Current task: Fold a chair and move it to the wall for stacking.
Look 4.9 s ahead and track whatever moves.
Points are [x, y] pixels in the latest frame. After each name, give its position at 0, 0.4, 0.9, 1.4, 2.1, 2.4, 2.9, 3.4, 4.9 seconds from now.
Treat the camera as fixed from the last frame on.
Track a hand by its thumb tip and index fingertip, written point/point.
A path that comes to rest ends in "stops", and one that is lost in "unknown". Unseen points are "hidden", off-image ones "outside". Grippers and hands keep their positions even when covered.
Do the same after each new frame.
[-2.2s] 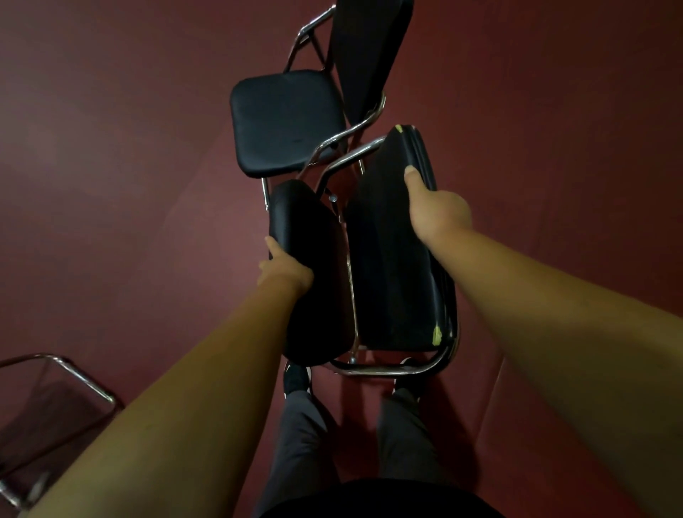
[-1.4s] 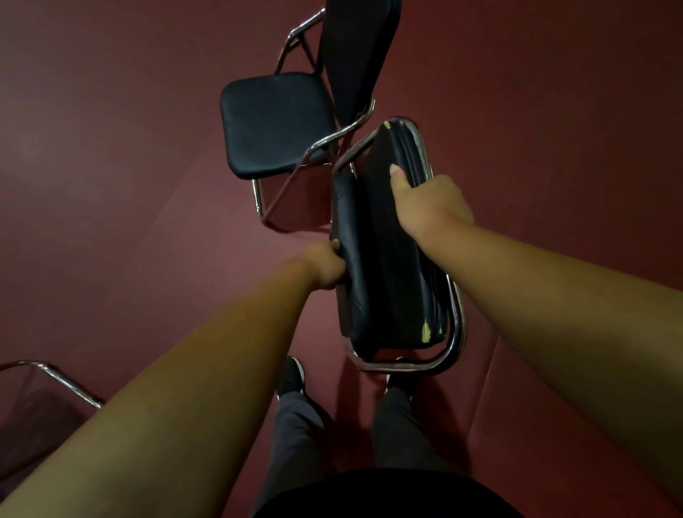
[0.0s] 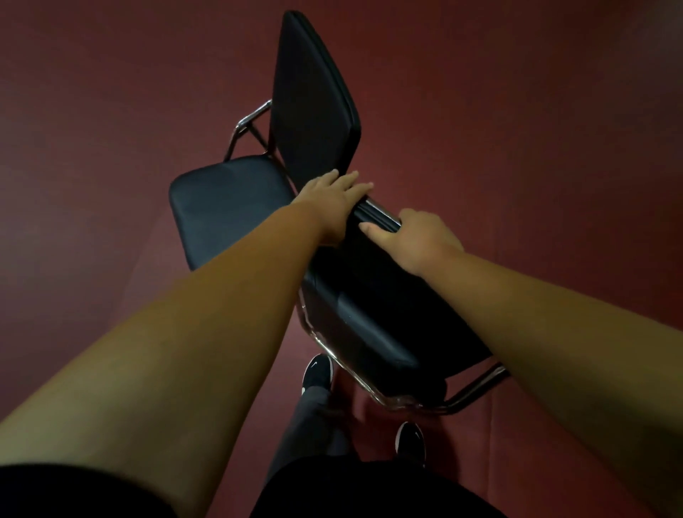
black folding chair with chrome frame: [384, 310] [404, 294] [481, 329] [589, 346] outside outside outside outside outside
left hand: [342, 237]/[368, 179] [379, 223]/[401, 189] [487, 284]/[502, 235] [611, 311]/[610, 280] outside outside outside outside outside
right hand: [363, 223]/[400, 230] [422, 251]/[456, 239] [518, 326]/[551, 313] [623, 343]/[647, 334] outside outside outside outside outside

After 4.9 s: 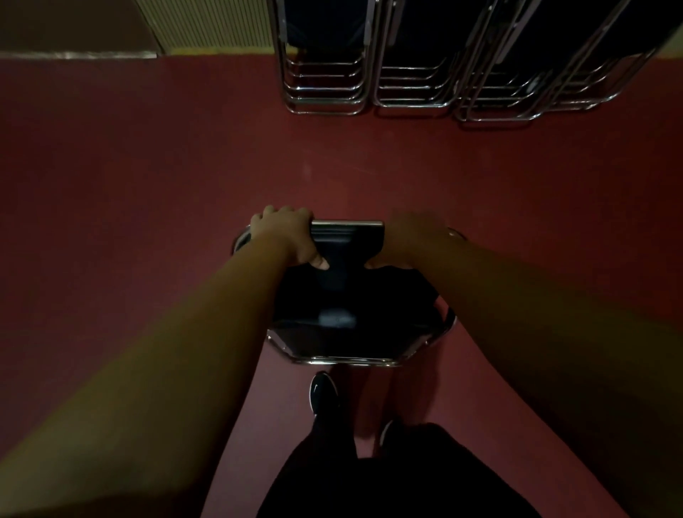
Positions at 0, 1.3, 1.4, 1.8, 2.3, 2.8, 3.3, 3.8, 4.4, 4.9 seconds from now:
black folding chair with chrome frame: [352, 294] [424, 93] [427, 90] [372, 70] [314, 55] [335, 35] outside outside outside outside
left hand: [329, 270]/[307, 225] [408, 75]/[383, 42] [410, 69]/[387, 36] [352, 43]/[328, 25] [291, 31]/[262, 22] [312, 2]/[285, 3] outside outside outside outside
right hand: [359, 275]/[384, 233] [437, 76]/[445, 56] [439, 71]/[449, 50] [379, 40]/[394, 26] [314, 16]/outside outside outside outside outside outside

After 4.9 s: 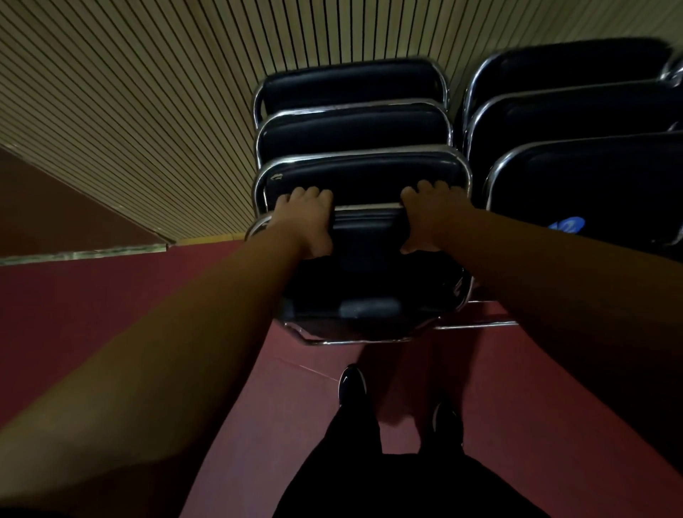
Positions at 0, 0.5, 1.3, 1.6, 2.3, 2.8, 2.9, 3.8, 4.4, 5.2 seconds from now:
black folding chair with chrome frame: [365, 276] [375, 283] [460, 335] [460, 335] hidden hidden hidden hidden hidden hidden
left hand: [332, 250]/[326, 207] [339, 247]/[324, 207] [665, 237]/[656, 233] outside outside unknown
right hand: [401, 257]/[406, 197] [409, 254]/[412, 205] outside outside outside unknown

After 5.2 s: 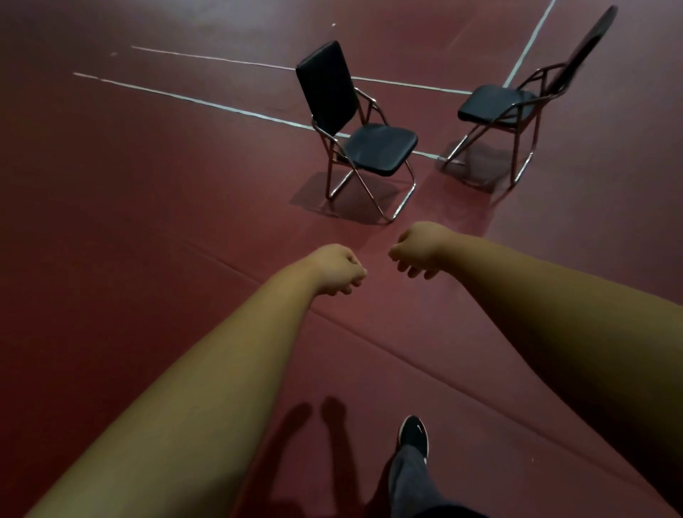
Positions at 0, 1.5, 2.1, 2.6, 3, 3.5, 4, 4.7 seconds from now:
black folding chair with chrome frame: [361, 135] [361, 135] [361, 135] [361, 135] [361, 135] [358, 137] [367, 144] [369, 151]
left hand: [361, 271]/[359, 279] [298, 89]/[299, 95] [304, 46]/[304, 51] [303, 41]/[302, 44] [307, 49]/[305, 53] [318, 49]/[319, 50] [338, 65]/[342, 67] [330, 98]/[325, 104]
right hand: [395, 253]/[397, 263] [319, 81]/[325, 87] [329, 47]/[333, 53] [328, 49]/[332, 54] [326, 47]/[329, 53] [325, 37]/[334, 60] [351, 46]/[359, 53] [352, 43]/[353, 46]

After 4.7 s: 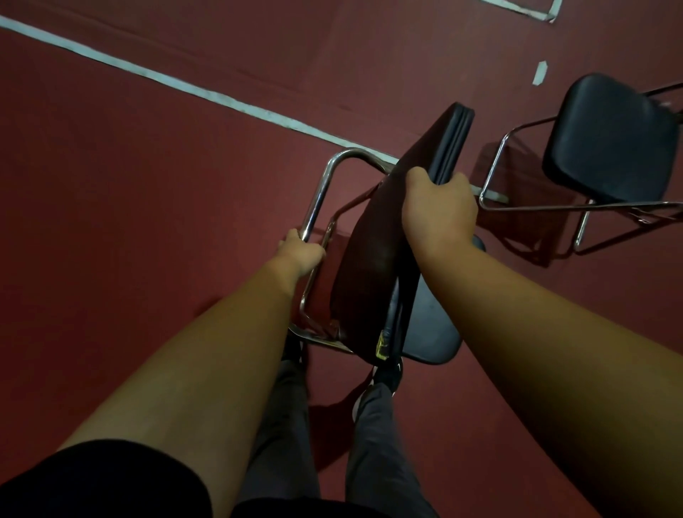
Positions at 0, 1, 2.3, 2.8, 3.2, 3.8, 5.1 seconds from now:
black folding chair with chrome frame: [382, 262] [429, 291] [446, 298] [419, 300] [383, 281] [358, 272] [325, 267]
left hand: [321, 258]/[298, 238] [428, 265]/[425, 296] [561, 207]/[524, 250] [483, 208]/[448, 252] [399, 190]/[342, 216] [339, 181]/[298, 212] [314, 195]/[303, 217]
right hand: [424, 170]/[423, 179] [469, 220]/[470, 212] [534, 253]/[507, 241] [480, 255]/[447, 240] [422, 226]/[400, 231] [416, 230]/[444, 236] [345, 258]/[357, 202]

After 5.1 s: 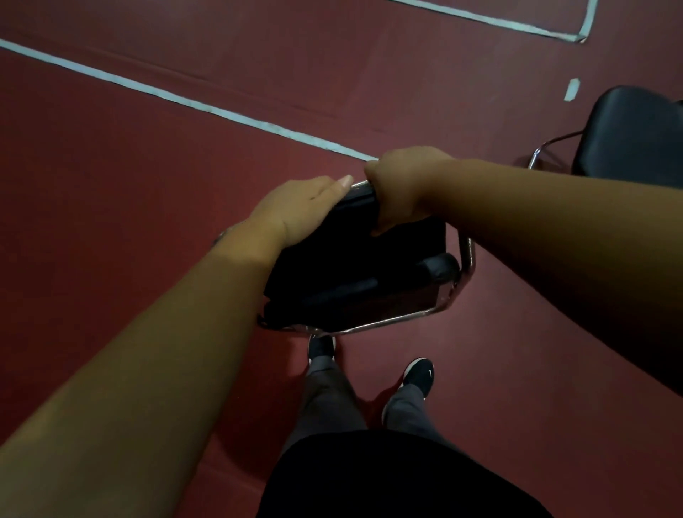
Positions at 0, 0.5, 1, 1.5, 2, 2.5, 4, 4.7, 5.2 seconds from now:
black folding chair with chrome frame: [357, 262] [382, 265] [400, 272] [455, 421] outside outside outside outside outside
left hand: [349, 178]/[340, 201] [360, 237]/[343, 202] [399, 238]/[409, 202] [488, 403]/[519, 368] outside outside outside outside outside
right hand: [373, 232]/[383, 188] [392, 231]/[432, 206] [425, 245]/[470, 225] [501, 434]/[551, 454] outside outside outside outside unknown

